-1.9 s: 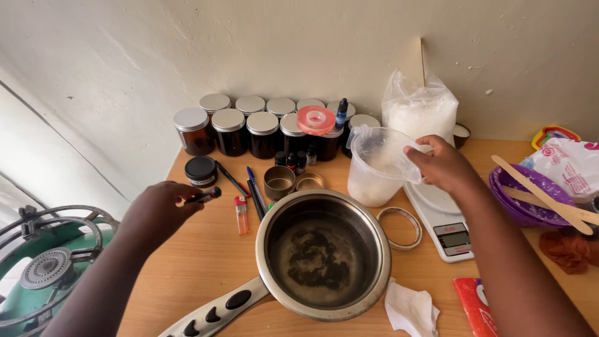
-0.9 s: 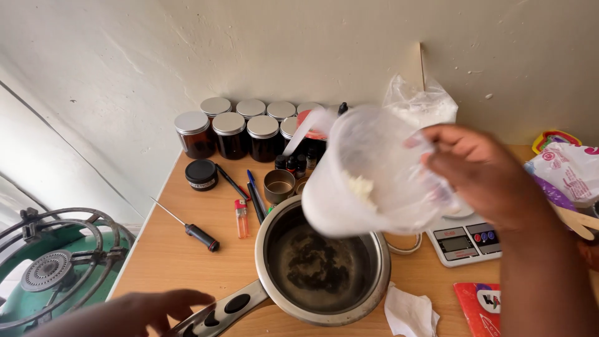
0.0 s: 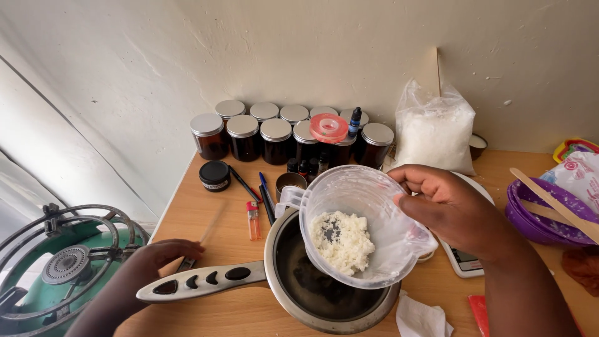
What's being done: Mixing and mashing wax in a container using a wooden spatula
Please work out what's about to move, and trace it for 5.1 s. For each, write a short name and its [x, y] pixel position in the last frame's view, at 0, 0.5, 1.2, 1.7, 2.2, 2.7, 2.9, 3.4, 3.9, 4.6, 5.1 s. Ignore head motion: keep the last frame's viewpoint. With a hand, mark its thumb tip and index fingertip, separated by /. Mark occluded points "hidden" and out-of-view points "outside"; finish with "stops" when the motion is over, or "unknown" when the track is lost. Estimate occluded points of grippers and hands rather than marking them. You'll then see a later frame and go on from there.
clear plastic jug of wax flakes: [359, 227] [354, 231] [342, 239] [342, 241] [339, 242] [333, 243] [335, 249] [333, 253] [337, 251] [337, 259] [335, 252]
black digital probe thermometer: [188, 261] [195, 252] [219, 226] stops
flat wooden spatula: [560, 207] [560, 207] [560, 207] [560, 207] [560, 207] [545, 195] [543, 194] [557, 189] [416, 172] [369, 250] [369, 259]
left hand: [193, 281]/[202, 252] [198, 266]/[186, 264] [160, 199]/[152, 186] [285, 244]/[281, 205] [274, 245]/[284, 219] [269, 243]/[283, 217] [271, 246]/[285, 220] [271, 249]/[283, 222] [276, 246]/[285, 221] [277, 254]/[285, 226] [277, 255]/[283, 224]
right hand: [395, 198]/[375, 193] [387, 201]/[368, 196] [372, 208]/[360, 211] [371, 206]/[354, 207] [366, 208]/[356, 197] [503, 178]/[501, 180] [548, 194]/[555, 197] [565, 203]/[569, 205] [441, 208]/[414, 192] [391, 251]/[381, 243] [386, 269]/[368, 236]

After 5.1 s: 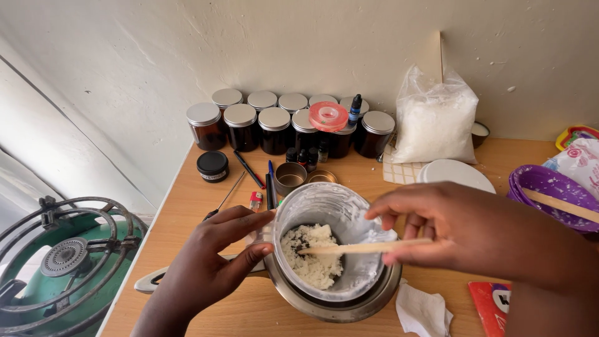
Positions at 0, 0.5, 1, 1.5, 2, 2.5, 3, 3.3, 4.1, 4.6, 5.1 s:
flat wooden spatula: [365, 248] [365, 254] [365, 254] [365, 254] [331, 222] [333, 214] [336, 218] [353, 221] [319, 245] [332, 228] [338, 237]
red Kasuku notebook: [490, 308] [490, 308] [483, 303] [441, 304] stops
left hand: [271, 246]/[278, 214] [269, 242]/[275, 214] [271, 245]/[278, 214] [268, 245]/[274, 218] [275, 250]/[276, 217] [268, 242]/[272, 207] [280, 256]/[283, 211] [279, 258]/[284, 210] [282, 259]/[288, 220] [277, 255]/[279, 219] [278, 253]/[280, 218]
right hand: [383, 259]/[365, 225] [498, 282]/[517, 245] [456, 295]/[492, 274] [419, 298]/[391, 214] [339, 218]/[333, 224] [338, 205]/[326, 203] [339, 221]/[334, 206] [358, 218]/[352, 214] [306, 253]/[304, 248] [332, 229]/[328, 225] [338, 230]/[332, 231]

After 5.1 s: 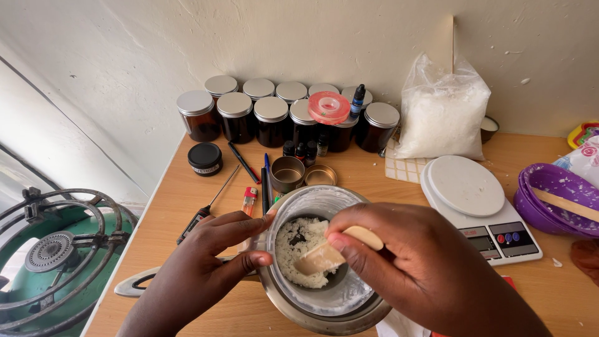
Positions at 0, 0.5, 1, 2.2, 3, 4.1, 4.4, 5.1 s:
clear plastic jug of wax flakes: [328, 250] [327, 247] [322, 238] stops
flat wooden spatula: [337, 251] [357, 222] [351, 207] [347, 218] [346, 219] stops
left hand: [271, 259]/[275, 220] [272, 255]/[275, 216] [271, 244]/[272, 208] stops
right hand: [337, 243]/[330, 242] [361, 214]/[354, 213] [347, 191]/[342, 194] [339, 209]/[388, 238] [338, 212]/[398, 240] [335, 219]/[391, 247] [336, 219]/[378, 242] [336, 222]/[379, 243]

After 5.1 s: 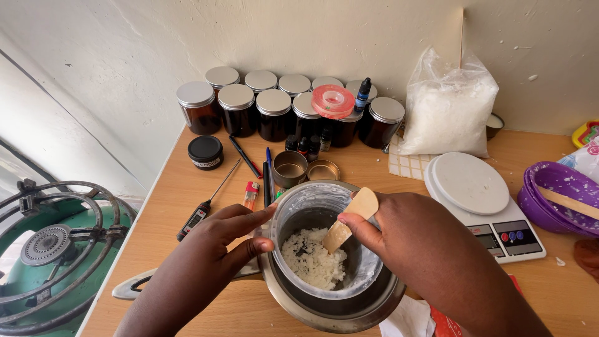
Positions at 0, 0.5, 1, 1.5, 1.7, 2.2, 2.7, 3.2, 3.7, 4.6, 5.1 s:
flat wooden spatula: [349, 220] [349, 220] [349, 219] [349, 220] [353, 219] [359, 210] [359, 209] [367, 215] [326, 246] [348, 216] [327, 244]
left hand: [274, 242]/[279, 206] [275, 240]/[278, 207] [275, 241]/[279, 207] [275, 241]/[278, 208] [273, 241]/[277, 206] [272, 244]/[274, 200] [269, 246]/[271, 196] [280, 260]/[286, 208] [284, 262]/[288, 224] [282, 257]/[287, 218] [284, 259]/[289, 216]
right hand: [341, 219]/[385, 241] [340, 219]/[381, 239] [340, 218]/[380, 238] [339, 220]/[376, 237] [344, 219]/[379, 237] [355, 210]/[356, 220] [350, 214]/[361, 183] [352, 222]/[340, 201] [315, 250]/[306, 252] [356, 191]/[335, 197] [310, 253]/[288, 248]

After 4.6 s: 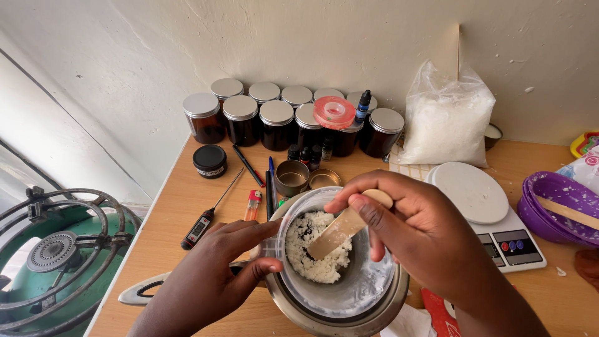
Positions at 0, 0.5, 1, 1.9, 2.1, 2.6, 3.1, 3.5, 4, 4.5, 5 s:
flat wooden spatula: [348, 224] [328, 250] [340, 239] [364, 284] [351, 283] [355, 266] [335, 249] [347, 212] [329, 240] [326, 241] [326, 231]
right hand: [356, 199]/[336, 205] [311, 258]/[291, 254] [325, 240]/[313, 243] [346, 292]/[334, 290] [342, 289]/[337, 297] [362, 266]/[342, 272] [317, 256]/[308, 249] [348, 198]/[341, 202] [328, 223]/[321, 227] [319, 235]/[311, 239] [325, 222]/[319, 229]

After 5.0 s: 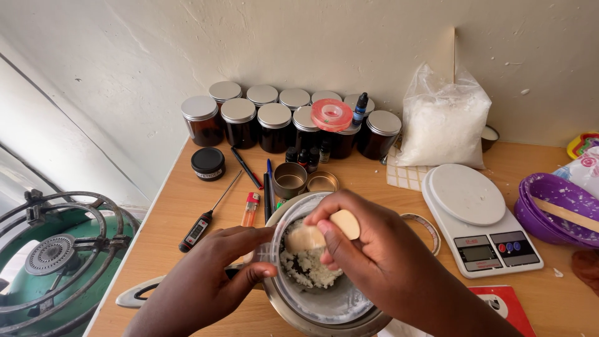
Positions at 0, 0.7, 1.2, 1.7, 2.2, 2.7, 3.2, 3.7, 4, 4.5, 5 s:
flat wooden spatula: [322, 233] [322, 241] [340, 249] [322, 234] [341, 233] [334, 250] [362, 214] [331, 234] [325, 243] [320, 232] [348, 211]
right hand: [321, 225]/[315, 231] [319, 237]/[325, 241] [343, 240]/[331, 225] [324, 225]/[315, 216] [337, 217]/[328, 201] [322, 258]/[317, 257] [358, 216]/[344, 212] [332, 219]/[320, 228] [313, 239]/[319, 246] [319, 216]/[314, 224] [353, 194]/[345, 200]

